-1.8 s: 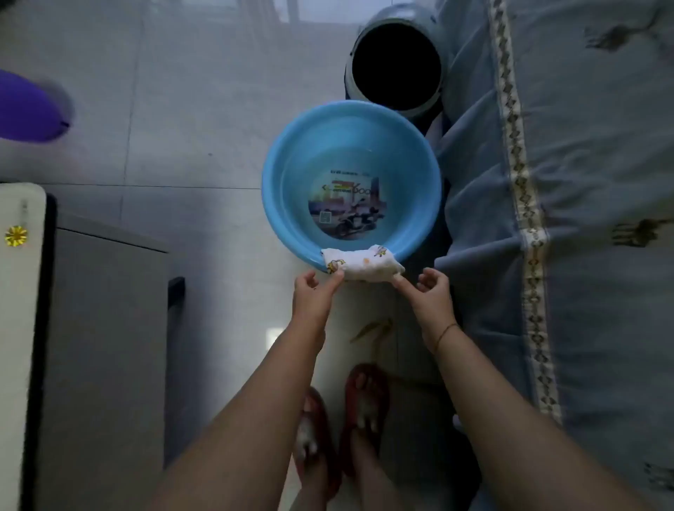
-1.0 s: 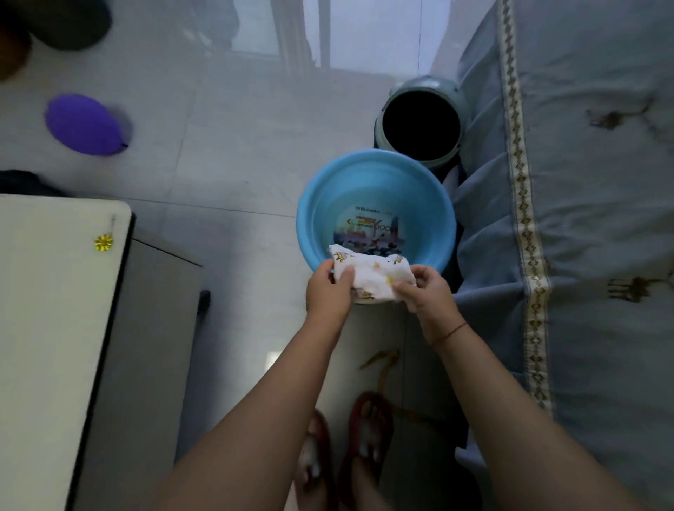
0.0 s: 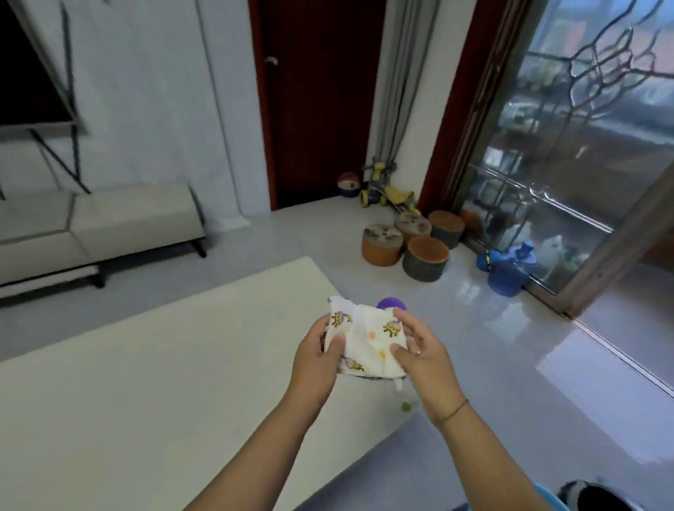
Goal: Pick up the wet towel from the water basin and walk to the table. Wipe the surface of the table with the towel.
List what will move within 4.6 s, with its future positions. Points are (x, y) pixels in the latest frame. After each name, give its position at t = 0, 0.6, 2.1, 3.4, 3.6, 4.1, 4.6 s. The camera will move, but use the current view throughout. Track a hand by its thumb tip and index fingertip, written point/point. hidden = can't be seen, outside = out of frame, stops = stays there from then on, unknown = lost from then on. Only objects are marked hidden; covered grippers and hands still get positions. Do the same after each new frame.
white patterned towel: (366, 338) outside outside outside outside outside outside
left hand: (341, 334)/(346, 315) outside outside outside outside outside outside
right hand: (392, 348)/(391, 314) outside outside outside outside outside outside

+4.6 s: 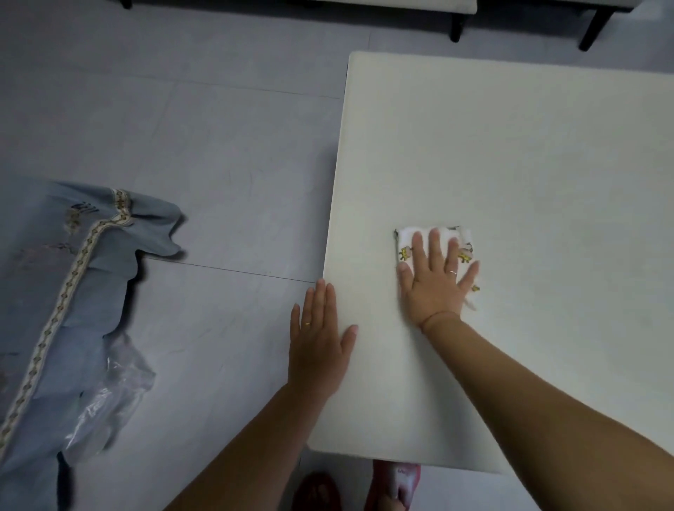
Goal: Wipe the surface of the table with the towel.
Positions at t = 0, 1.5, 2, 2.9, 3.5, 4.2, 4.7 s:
white patterned towel: (436, 264) (414, 189) (404, 163) (424, 122) (358, 111) (404, 78) (438, 98)
left hand: (352, 322)/(328, 284) (360, 249)/(334, 212) (365, 230)/(340, 195) (374, 172)/(356, 143) (375, 172)/(354, 147) (394, 152)/(373, 125) (397, 146)/(374, 120)
right hand: (405, 261)/(420, 232) (381, 189)/(402, 164) (373, 162)/(392, 141) (398, 123)/(411, 103) (336, 117)/(335, 101) (385, 82)/(386, 61) (420, 104)/(422, 82)

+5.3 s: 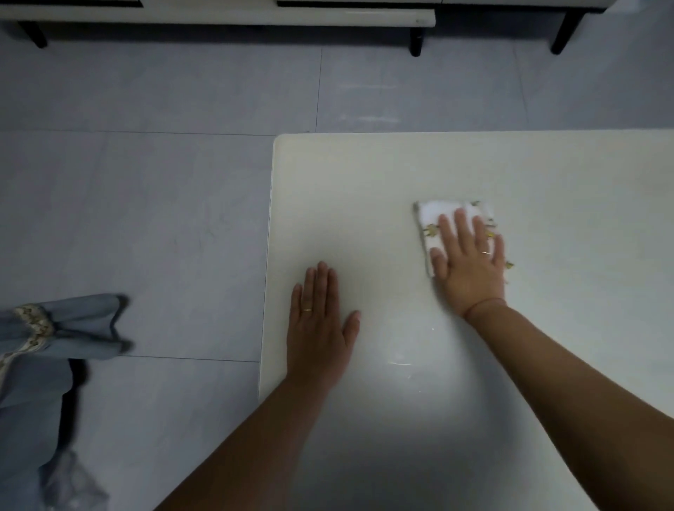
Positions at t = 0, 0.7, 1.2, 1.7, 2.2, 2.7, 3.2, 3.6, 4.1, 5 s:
white patterned towel: (461, 240) (411, 326) (483, 328) (480, 392) (455, 443) outside outside outside outside outside
left hand: (353, 310)/(328, 272) (368, 366)/(342, 324) (366, 365)/(340, 323) (362, 455)/(338, 405) (363, 457)/(338, 405) outside/(349, 489) outside/(347, 508) outside outside outside
right hand: (438, 246)/(446, 216) (378, 335)/(392, 297) (451, 317)/(472, 285) (445, 374)/(476, 344) (417, 431)/(447, 393) outside/(407, 460) outside outside outside outside

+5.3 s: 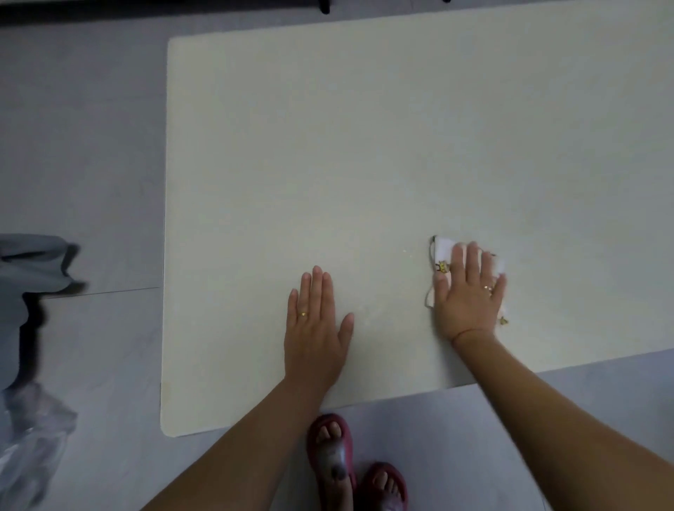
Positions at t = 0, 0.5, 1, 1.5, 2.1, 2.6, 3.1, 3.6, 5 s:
white patterned towel: (468, 281) (443, 255) (411, 229) (385, 209) (367, 190) (356, 169) (369, 137) (356, 125) (355, 63)
left hand: (346, 311)/(322, 278) (339, 289)/(318, 258) (337, 289)/(319, 256) (336, 222)/(314, 198) (337, 219)/(316, 194) (338, 217)/(317, 191) (338, 164)/(315, 143) (338, 165)/(315, 146) (351, 98)/(324, 79)
right hand: (443, 273)/(463, 246) (417, 246)/(441, 222) (384, 222)/(406, 197) (359, 206)/(375, 179) (347, 198)/(347, 171) (337, 183)/(334, 156) (354, 144)/(348, 124) (344, 134)/(335, 114) (344, 67)/(336, 49)

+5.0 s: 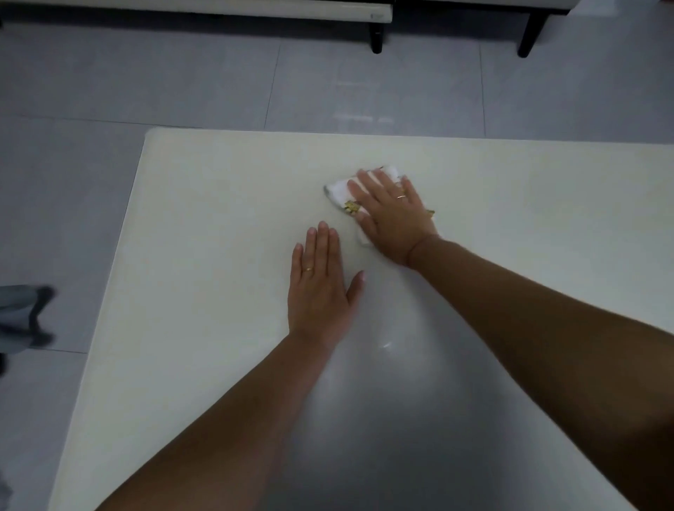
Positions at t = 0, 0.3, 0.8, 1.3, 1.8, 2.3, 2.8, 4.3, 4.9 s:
white patterned towel: (379, 203) (386, 185) (370, 160) (468, 163) (484, 190) (494, 228) (533, 246) (552, 366) (489, 489)
left hand: (359, 268)/(330, 228) (361, 268)/(330, 228) (359, 269)/(328, 229) (409, 280)/(382, 236) (431, 291)/(401, 247) (432, 290)/(402, 245) (430, 291)/(402, 246) (429, 453)/(399, 400) (433, 462)/(398, 401)
right hand: (362, 208)/(358, 178) (362, 179)/(374, 152) (347, 159)/(356, 131) (440, 161)/(457, 136) (458, 186)/(475, 159) (465, 229)/(480, 197) (498, 242)/(516, 212) (525, 362)/(538, 325) outside/(456, 452)

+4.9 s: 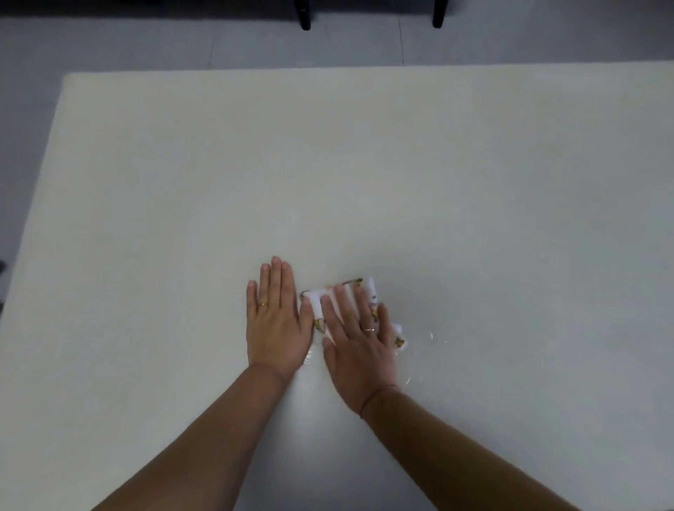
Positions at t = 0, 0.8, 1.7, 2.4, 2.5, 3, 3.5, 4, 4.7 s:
white patterned towel: (353, 319) (444, 343) (463, 410) (406, 491) (450, 472) (497, 453) (498, 455) (494, 406) (539, 325)
left hand: (304, 298)/(281, 264) (331, 348)/(311, 310) (329, 433)/(307, 386) (351, 434)/(320, 381) (375, 428)/(345, 372) (429, 396)/(399, 350) (432, 398)/(401, 351) (427, 398)/(400, 353) (426, 303)/(398, 266)
right hand: (329, 338)/(330, 298) (421, 354)/(431, 312) (444, 412)/(455, 373) outside/(380, 464) (441, 497)/(429, 445) (478, 468)/(469, 432) (484, 483)/(468, 432) (481, 423)/(470, 378) (515, 321)/(525, 290)

